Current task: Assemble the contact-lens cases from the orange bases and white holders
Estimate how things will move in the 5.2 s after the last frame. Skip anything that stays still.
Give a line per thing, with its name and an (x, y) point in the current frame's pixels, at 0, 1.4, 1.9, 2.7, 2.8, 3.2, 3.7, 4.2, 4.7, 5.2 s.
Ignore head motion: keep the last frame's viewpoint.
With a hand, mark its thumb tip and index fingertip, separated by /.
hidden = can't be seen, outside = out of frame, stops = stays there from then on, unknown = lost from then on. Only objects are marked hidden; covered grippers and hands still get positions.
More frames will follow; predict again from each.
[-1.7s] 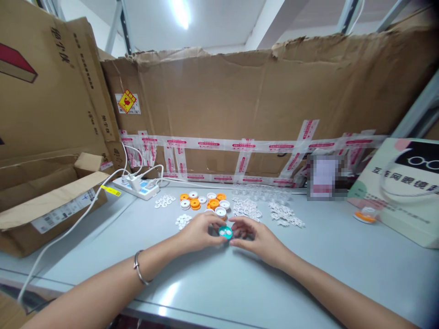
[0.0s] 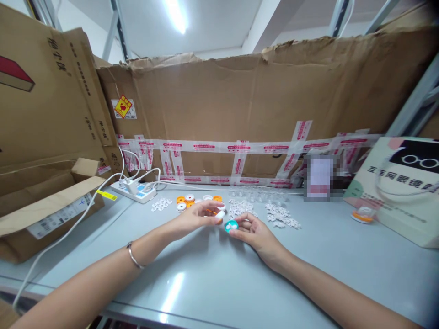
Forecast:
teal round case base: (231, 227) (231, 228) (231, 229) (232, 230) (231, 230) (231, 227) (231, 229) (231, 229) (219, 242) (222, 246)
white round cup: (220, 215) (225, 224) (227, 228) (228, 229) (228, 229) (228, 227) (228, 229) (227, 229) (219, 238) (221, 242)
left hand: (220, 220)/(225, 208) (225, 232)/(229, 222) (227, 236)/(230, 225) (229, 238)/(230, 229) (229, 237)/(230, 230) (227, 230)/(229, 223) (228, 236)/(230, 227) (230, 235)/(229, 229) (220, 247)/(225, 241) (221, 250)/(223, 246)
right hand: (230, 231)/(236, 222) (227, 238)/(234, 228) (226, 239)/(232, 228) (227, 238)/(234, 232) (226, 238)/(235, 233) (227, 236)/(236, 228) (228, 237)/(235, 231) (226, 236)/(234, 230) (229, 238)/(226, 233) (283, 226)/(277, 225)

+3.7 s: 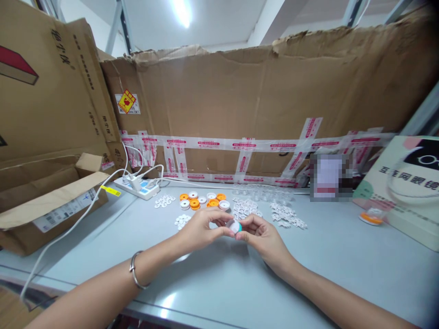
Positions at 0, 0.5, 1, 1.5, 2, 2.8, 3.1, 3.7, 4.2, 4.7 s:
teal round case base: (238, 228) (238, 227) (225, 240) (227, 244) (227, 245) stops
white round cup: (235, 228) (234, 227) (225, 237) (227, 240) stops
white lens holder stem: hidden hidden hidden hidden (272, 217) (268, 231) (266, 230) (236, 231) (226, 217) (226, 216)
left hand: (235, 234)/(236, 226) (236, 234)/(236, 227) (225, 246)/(230, 239) (227, 249)/(229, 244) (227, 253)/(231, 241) (232, 248)/(237, 243) (232, 248)/(238, 238) (236, 234)/(239, 235) (225, 218)/(227, 221) (225, 218)/(227, 220)
right hand: (234, 235)/(242, 229) (233, 235)/(241, 229) (235, 237)/(232, 231) (290, 226)/(284, 224) (270, 217)/(272, 224) (269, 232)/(271, 235) (266, 228)/(269, 233) (240, 228)/(240, 231) (245, 227)/(243, 229) (245, 212)/(247, 214)

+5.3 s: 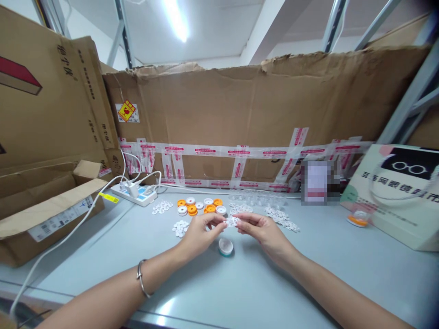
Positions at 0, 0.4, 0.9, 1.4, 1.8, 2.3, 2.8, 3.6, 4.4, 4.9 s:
right hand: (237, 222)/(234, 216) (236, 223)/(234, 217) (233, 226)/(233, 220) (235, 225)/(234, 219) (233, 227)/(233, 224) (233, 230)/(235, 228) (232, 232)/(234, 228) (233, 231)/(236, 227) (232, 232)/(234, 229) (233, 231)/(232, 230)

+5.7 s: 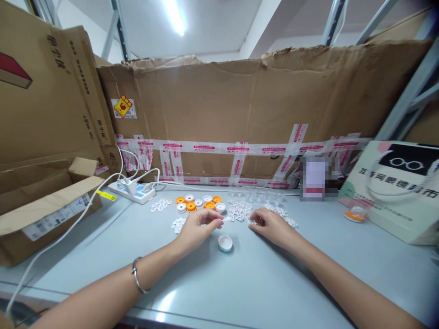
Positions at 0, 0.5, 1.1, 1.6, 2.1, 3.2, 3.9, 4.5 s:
white lens holder stem: (226, 220) (226, 222) (227, 225) (228, 225) (228, 225) (236, 222) (224, 240) (224, 240)
white lens basket cap: (251, 223) (249, 212) (233, 223) (233, 223) (231, 223) (237, 220) hidden hidden
left hand: (223, 220)/(223, 221) (222, 225)/(226, 225) (224, 228)/(227, 230) (225, 229)/(227, 230) (225, 229)/(227, 230) (226, 239)/(226, 228) (229, 254)/(223, 243) (228, 255)/(224, 244)
right hand: (250, 225)/(251, 224) (245, 214)/(245, 209) (231, 229)/(231, 221) (232, 229)/(229, 220) (232, 228)/(231, 222) (233, 226)/(235, 218) (226, 240)/(219, 235) (226, 241)/(218, 240)

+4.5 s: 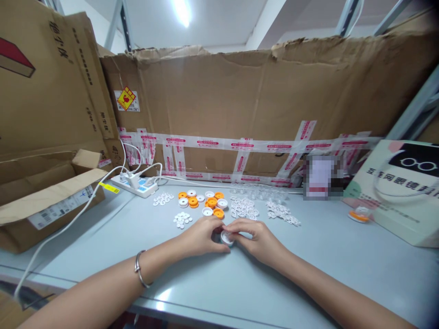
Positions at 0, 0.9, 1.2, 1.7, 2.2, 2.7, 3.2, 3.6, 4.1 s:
teal round case base: (227, 242) (228, 240) (228, 241) (227, 241) (228, 235) (230, 230) (233, 240) (232, 237) (231, 235)
white round cup: (227, 238) (228, 236) (228, 236) (227, 237) (225, 229) (228, 225) (230, 235) (229, 232) (228, 231)
white lens holder stem: (227, 235) (228, 234) (228, 234) (227, 235) (224, 223) (224, 216) (228, 226) stops
clear plastic cover: hidden hidden hidden (284, 196) (285, 196) (278, 185) (233, 213) (230, 221) (229, 221)
left hand: (231, 250)/(226, 238) (227, 247)/(231, 236) (228, 247)/(230, 237) (230, 253)/(229, 234) (230, 241)/(226, 234) (228, 233)/(233, 228) (235, 245)/(231, 232) stops
right hand: (229, 235)/(221, 234) (278, 215)/(272, 212) (286, 198)/(284, 196) (280, 195)/(281, 192) (280, 197)/(281, 192) (283, 184)/(285, 179) (236, 214)/(232, 205) (232, 223)/(229, 214) (232, 225)/(226, 216)

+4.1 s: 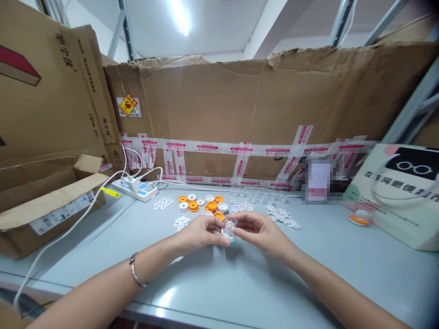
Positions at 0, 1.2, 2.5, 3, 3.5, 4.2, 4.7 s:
teal round case base: (231, 239) (229, 235) (230, 233) (248, 201) hidden hidden (355, 223)
white round cup: (228, 235) (228, 232) (228, 229) (251, 197) hidden hidden (356, 218)
white lens holder stem: (228, 228) hidden (228, 220) (256, 193) hidden hidden hidden
clear plastic cover: (229, 226) (229, 224) (228, 219) (256, 192) hidden hidden (360, 211)
left hand: (233, 247)/(230, 233) (235, 237)/(231, 230) (232, 236)/(227, 225) (230, 227)/(223, 220) (229, 229)/(226, 227) (229, 230)/(229, 231) (226, 228)/(227, 229)
right hand: (232, 230)/(227, 221) (228, 222)/(238, 223) (231, 238)/(224, 212) (255, 203)/(261, 187) unknown

